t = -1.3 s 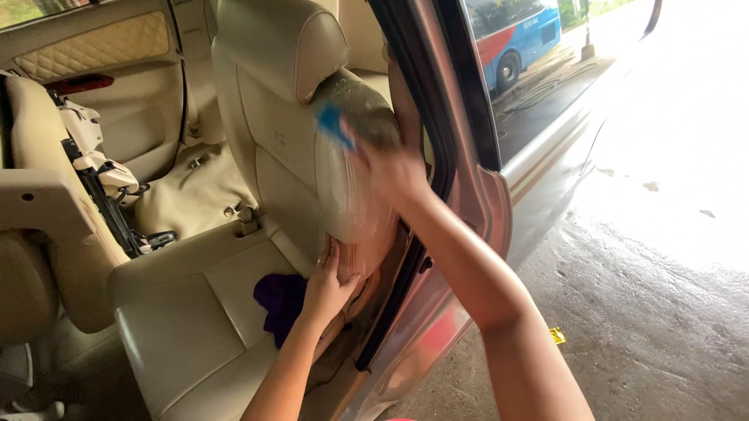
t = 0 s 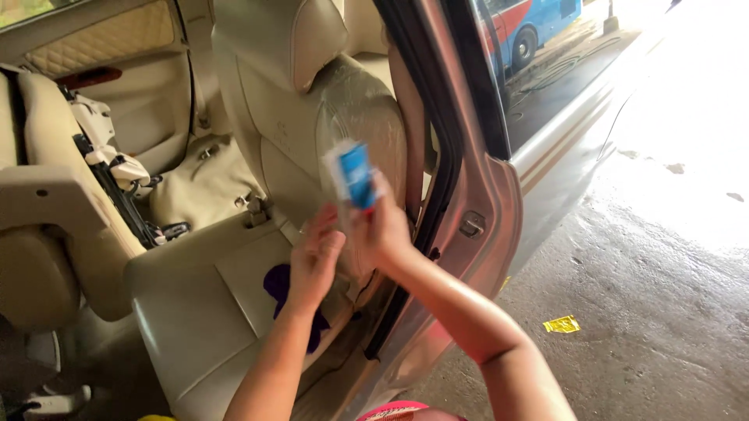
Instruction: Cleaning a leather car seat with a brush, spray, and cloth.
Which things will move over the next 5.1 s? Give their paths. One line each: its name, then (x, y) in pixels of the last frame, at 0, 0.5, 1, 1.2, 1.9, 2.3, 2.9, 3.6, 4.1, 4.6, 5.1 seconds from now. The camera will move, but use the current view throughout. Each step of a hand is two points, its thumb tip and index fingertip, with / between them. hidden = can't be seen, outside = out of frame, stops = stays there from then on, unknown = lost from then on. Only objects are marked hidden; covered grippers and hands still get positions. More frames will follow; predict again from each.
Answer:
blue scrub brush with red handle: (356, 181) (311, 186) (304, 105) (312, 99) (318, 88) (304, 95) (284, 91) (285, 120) (305, 144) (233, 37) (257, 62)
left hand: (335, 233)/(328, 209) (322, 199)/(319, 188) (300, 111)/(276, 116) (297, 94)/(273, 96) (307, 98)/(308, 58) (291, 82)/(274, 89) (269, 93)/(261, 110) (268, 120)/(272, 126) (298, 143)/(284, 150) (235, 52)/(242, 74) (264, 71)/(251, 89)
right hand: (356, 214)/(379, 173) (324, 230)/(331, 186) (318, 222)/(310, 209) (320, 217)/(314, 206) (321, 215)/(315, 205) (318, 213)/(311, 204) (317, 213)/(310, 208) (316, 227)/(308, 221) (316, 228)/(312, 226) stops

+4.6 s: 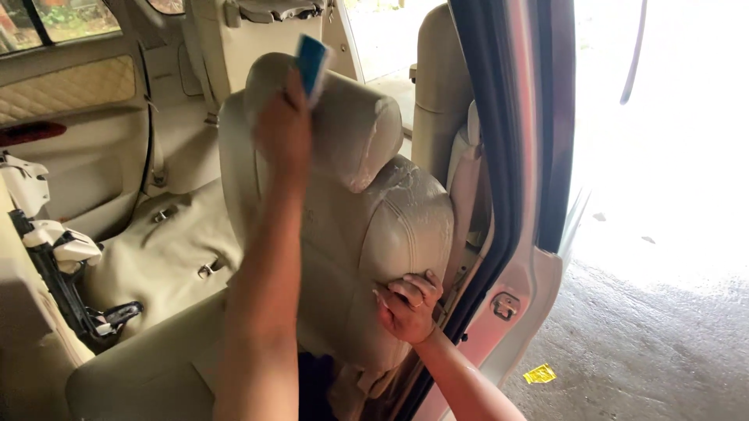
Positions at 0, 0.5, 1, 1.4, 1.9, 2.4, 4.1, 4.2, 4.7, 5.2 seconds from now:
blue scrub brush with red handle: (308, 70) (325, 100) (356, 126) (434, 173) (276, 96) (292, 130) (251, 411) (251, 412) (266, 408) (266, 408)
purple cloth: (314, 384) (314, 384) (314, 384) (314, 384) (314, 384) (314, 384) (420, 279) (434, 295) (426, 358) (512, 259)
left hand: (311, 89)/(305, 111) (339, 112)/(308, 127) (363, 128)/(327, 135) (433, 174)/(393, 162) (293, 118)/(293, 131) (310, 147)/(309, 158) outside outside/(237, 419) (407, 381)/(392, 342) (348, 398)/(322, 369)
right hand: (380, 294)/(376, 293) (382, 292)/(379, 292) (386, 294)/(382, 295) (388, 294)/(386, 295) (395, 300)/(390, 298) (395, 303)/(391, 302) (429, 190)/(461, 163) (441, 210)/(462, 176) (403, 371)/(416, 332) (436, 240)/(476, 197)

